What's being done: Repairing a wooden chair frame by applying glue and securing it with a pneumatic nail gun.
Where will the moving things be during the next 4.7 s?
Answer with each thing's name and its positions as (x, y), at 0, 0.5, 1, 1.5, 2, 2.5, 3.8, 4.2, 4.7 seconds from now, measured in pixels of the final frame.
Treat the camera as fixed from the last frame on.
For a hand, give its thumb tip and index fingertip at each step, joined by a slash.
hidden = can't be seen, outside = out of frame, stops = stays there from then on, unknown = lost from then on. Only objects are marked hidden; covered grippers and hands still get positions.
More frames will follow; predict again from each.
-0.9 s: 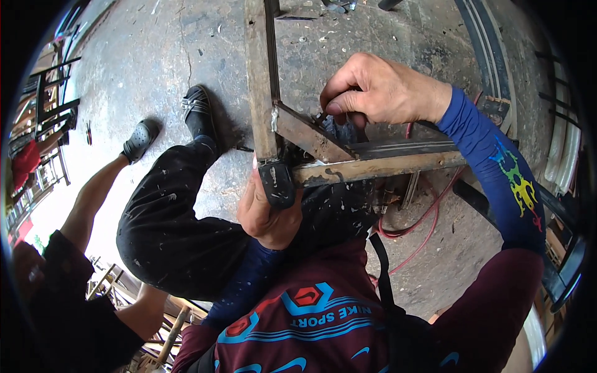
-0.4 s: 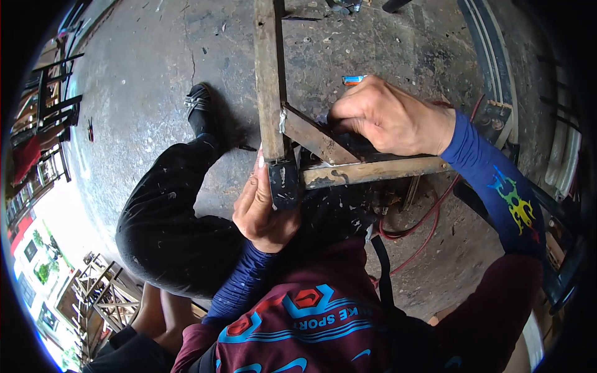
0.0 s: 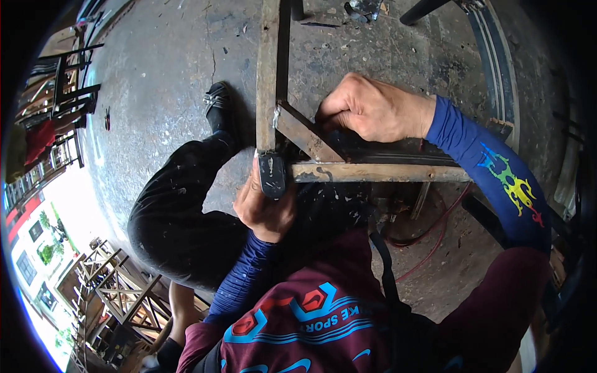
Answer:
wooden chair frame: (382, 173) (380, 172) (379, 167) (381, 163) (383, 165) (383, 167) (371, 107) (376, 86) (390, 118)
small dark screw: (326, 121) (320, 119) (314, 117) (316, 114) (319, 113) (316, 116) (331, 115) stops
yellow pneumatic nail gun: (405, 199) (405, 199) (405, 199) (405, 199) (405, 199) (405, 199) (412, 182) (415, 180) (457, 119)
red air hose: (440, 222) (440, 222) (440, 222) (440, 222) (440, 222) (440, 222) (440, 222) (440, 222) (469, 182)
left hand: (289, 178)/(261, 151) (284, 178)/(258, 152) (289, 175)/(260, 149) (288, 170)/(261, 146) (287, 172)/(258, 147) (289, 175)/(258, 146) (283, 152)/(262, 143) (274, 145)/(246, 162) (285, 157)/(264, 152)
right hand: (334, 122)/(325, 127) (333, 114)/(326, 113) (323, 102)/(332, 114) (322, 111)/(332, 117) (323, 101)/(333, 109) (317, 105)/(333, 116) (394, 202)/(407, 198) (399, 191)/(414, 187) (451, 129)/(457, 134)

